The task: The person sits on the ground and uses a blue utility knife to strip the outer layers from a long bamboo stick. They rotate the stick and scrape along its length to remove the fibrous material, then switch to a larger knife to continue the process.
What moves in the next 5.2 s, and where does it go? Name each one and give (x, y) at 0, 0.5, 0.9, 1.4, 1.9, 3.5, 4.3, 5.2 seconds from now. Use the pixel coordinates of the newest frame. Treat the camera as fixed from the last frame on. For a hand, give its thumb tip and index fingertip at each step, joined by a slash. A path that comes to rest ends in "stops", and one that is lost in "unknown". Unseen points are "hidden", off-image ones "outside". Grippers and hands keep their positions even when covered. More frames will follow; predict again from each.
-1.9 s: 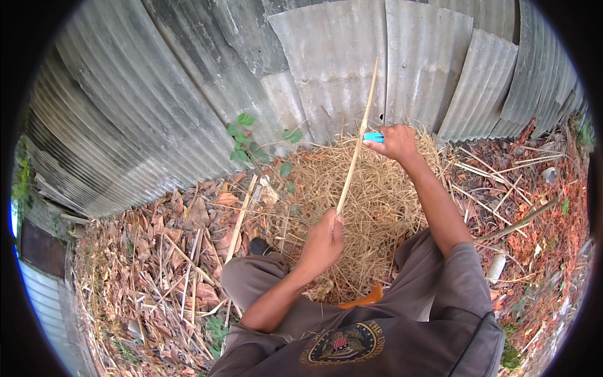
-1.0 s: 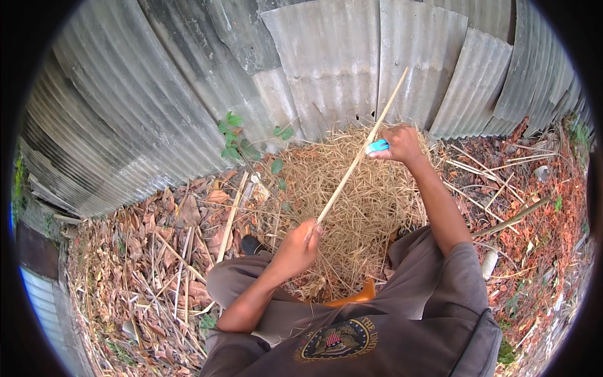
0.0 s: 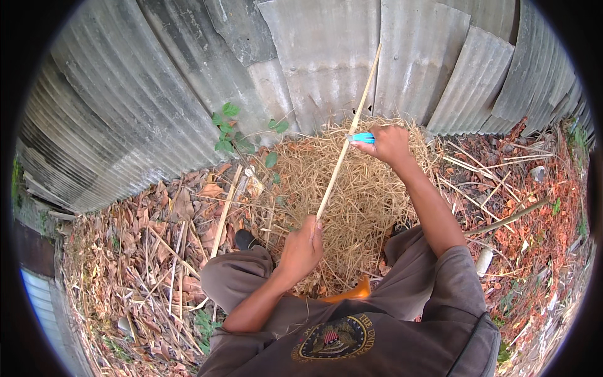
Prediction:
long bamboo strip: (348, 141) (327, 146) (320, 142) (330, 144) (307, 143) (286, 153) (316, 134) (307, 143)
blue utility knife: (365, 139) (344, 152) (353, 151) (349, 146) (346, 153) hidden (347, 150) (322, 147)
left hand: (320, 229)/(316, 230) (319, 228)/(328, 228) (316, 225)/(325, 226) (316, 223)/(324, 228) (301, 227)/(310, 229) (278, 257)/(283, 266) (316, 218)/(321, 225) (317, 217)/(317, 223)
right hand: (351, 148)/(374, 139) (327, 167)/(352, 155) (324, 152)/(329, 152) (337, 132)/(333, 146) (348, 138)/(345, 167) (393, 108)/(407, 124) (332, 155)/(354, 154) (319, 153)/(338, 167)

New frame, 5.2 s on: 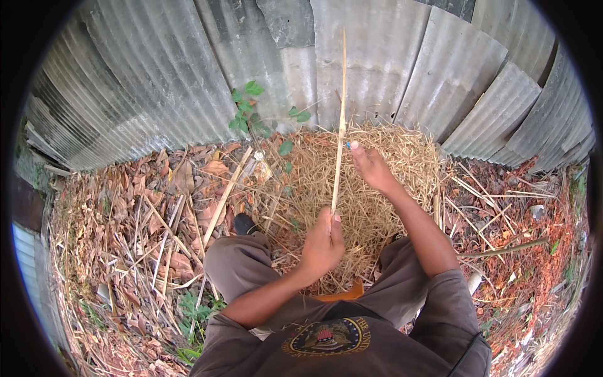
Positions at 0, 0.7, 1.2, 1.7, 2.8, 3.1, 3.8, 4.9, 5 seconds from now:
long bamboo strip: (341, 139) (364, 164) (341, 147) (342, 140) (348, 157) (350, 157) (367, 162) (360, 130) (353, 130)
blue utility knife: (351, 146) (377, 164) (358, 157) (357, 163) (365, 165) (368, 149) (401, 122) (373, 155) (358, 172)
left hand: (338, 217)/(336, 222) (333, 234)/(330, 239) (331, 221)/(327, 227) (338, 216)/(335, 220) (336, 210)/(339, 212) (338, 207)/(337, 215) (334, 237)/(336, 246) (329, 199)/(333, 218) (327, 199)/(333, 218)
right hand: (347, 152)/(361, 168) (365, 175)/(385, 162) (346, 161)/(368, 165) (353, 144)/(364, 177) (355, 151)/(369, 167) (358, 152)/(377, 152) (389, 117)/(391, 140) (356, 159)/(380, 170) (342, 184)/(371, 181)

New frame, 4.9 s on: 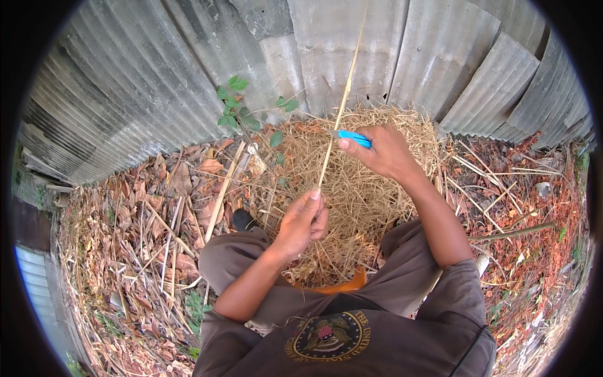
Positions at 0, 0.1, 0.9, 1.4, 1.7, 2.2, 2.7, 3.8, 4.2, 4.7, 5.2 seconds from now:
long bamboo strip: (339, 115) (331, 116) (332, 127) (350, 136) (344, 125) (376, 168) (290, 196) (324, 133) (346, 152) (305, 128) (315, 125)
blue utility knife: (357, 139) (342, 159) (348, 148) (371, 125) (366, 133) (429, 103) hidden (337, 167) (385, 101) (345, 153) (330, 170)
left hand: (312, 191)/(319, 210) (309, 191)/(317, 210) (313, 211)/(310, 225) (331, 215)/(326, 232) (321, 207)/(316, 223) (327, 245)/(319, 256) (243, 283)/(250, 296) (306, 198)/(309, 218) (321, 232)/(319, 246) (297, 212)/(301, 227) (309, 218)/(309, 232)
right hand: (337, 147)/(368, 155) (324, 174)/(359, 167) (329, 158)/(360, 151) (355, 129)/(382, 125) (356, 115)/(373, 139) (421, 99)/(437, 114) (453, 145)/(466, 153) (322, 177)/(353, 172) (377, 102)/(397, 117) (332, 161)/(359, 160) (316, 176)/(347, 166)

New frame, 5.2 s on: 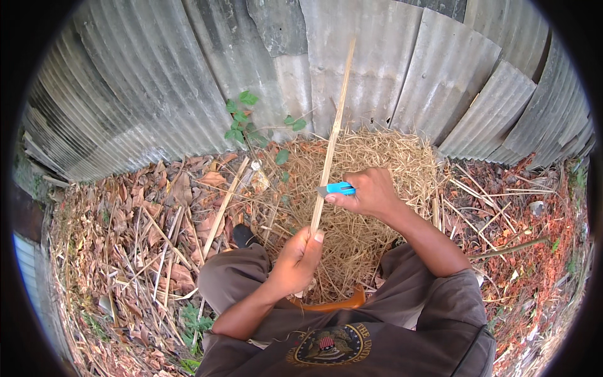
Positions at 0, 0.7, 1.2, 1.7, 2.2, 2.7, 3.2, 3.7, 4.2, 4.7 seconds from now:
long bamboo strip: (332, 146) (350, 157) (348, 150) (366, 154) (364, 158) (357, 145) (344, 145) (361, 150) (314, 137) (321, 138)
blue utility knife: (341, 189) (364, 146) (366, 148) (382, 149) (382, 148) (368, 157) (374, 167) (389, 133) (366, 153) (336, 191)
left hand: (322, 235)/(320, 247) (342, 230)/(338, 239) (339, 230)/(336, 241) (344, 239)/(340, 245) (345, 245)/(339, 253) (338, 240)/(334, 245) (329, 236)/(331, 241) (336, 231)/(339, 236) (316, 219)/(317, 208) (319, 224)/(325, 215)
right hand: (328, 194)/(356, 186) (350, 154)/(371, 150) (356, 148)/(374, 160) (370, 154)/(387, 155) (370, 156)/(392, 145) (372, 147)/(374, 173) (353, 164)/(364, 156) (378, 119)/(373, 133) (351, 156)/(363, 162) (323, 204)/(348, 194)

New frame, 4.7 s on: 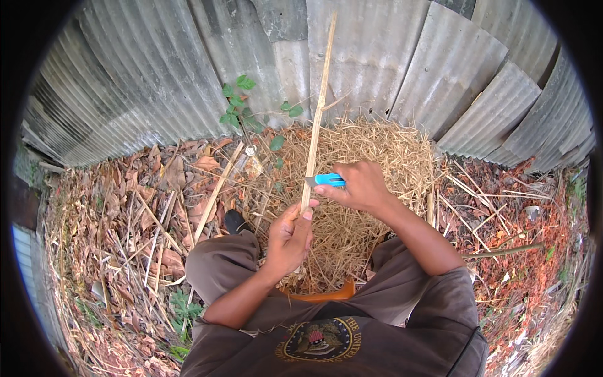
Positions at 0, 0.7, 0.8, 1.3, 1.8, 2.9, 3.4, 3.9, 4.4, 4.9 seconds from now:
long bamboo strip: (317, 125) (328, 135) (329, 136) (336, 131) (332, 126) (323, 128) (334, 131) (342, 141) (345, 143) (349, 148)
blue utility knife: (330, 180) (344, 158) (346, 151) (355, 126) (363, 142) (342, 164) (340, 167) (347, 168) (362, 141) (373, 124)
left hand: (310, 213)/(317, 204) (317, 228)/(321, 217) (319, 228)/(323, 217) (329, 215)/(333, 207) (322, 215)/(327, 203) (311, 214)/(313, 201) (311, 225)/(310, 207) (313, 231)/(320, 216) (321, 235)/(325, 218) (333, 237)/(334, 220)
right hand: (315, 193)/(342, 184) (329, 169)/(355, 158) (331, 163)/(356, 154) (344, 125)/(363, 139) (341, 145)/(351, 138) (329, 171)/(351, 169) (326, 173)/(355, 172) (337, 171)/(365, 172) (345, 149)/(372, 151) (370, 131)/(390, 141)

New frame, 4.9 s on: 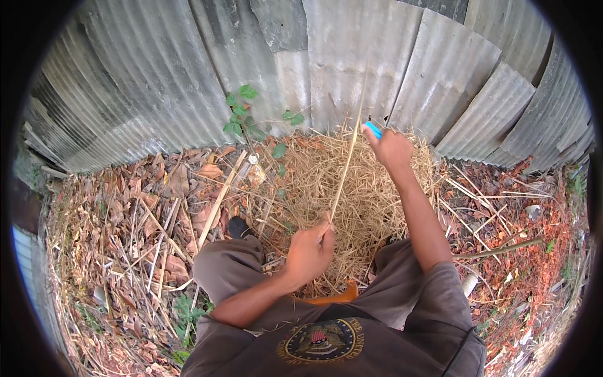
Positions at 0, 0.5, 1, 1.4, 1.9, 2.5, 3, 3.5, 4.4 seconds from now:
long bamboo strip: (351, 153) (318, 145) (326, 156) (329, 161) (342, 165) (340, 149) (342, 149) (355, 155) (325, 153)
blue utility knife: (374, 130) (411, 139) (340, 193) (346, 176) (358, 158) (345, 195) (350, 180) (378, 151) (407, 147)
left hand: (336, 239)/(337, 222) (311, 237)/(321, 228) (305, 229)/(316, 244) (308, 236)/(316, 250) (324, 245)/(324, 259) (321, 240)/(323, 235) (320, 245)/(316, 227) (324, 255)/(324, 238) (309, 250)/(317, 237)
right hand: (371, 137)/(391, 147) (397, 129)/(410, 154) (328, 204)/(354, 196) (327, 192)/(357, 187) (345, 166)/(369, 160) (334, 204)/(358, 197) (337, 194)/(364, 184) (358, 162)/(378, 165) (399, 147)/(410, 165)

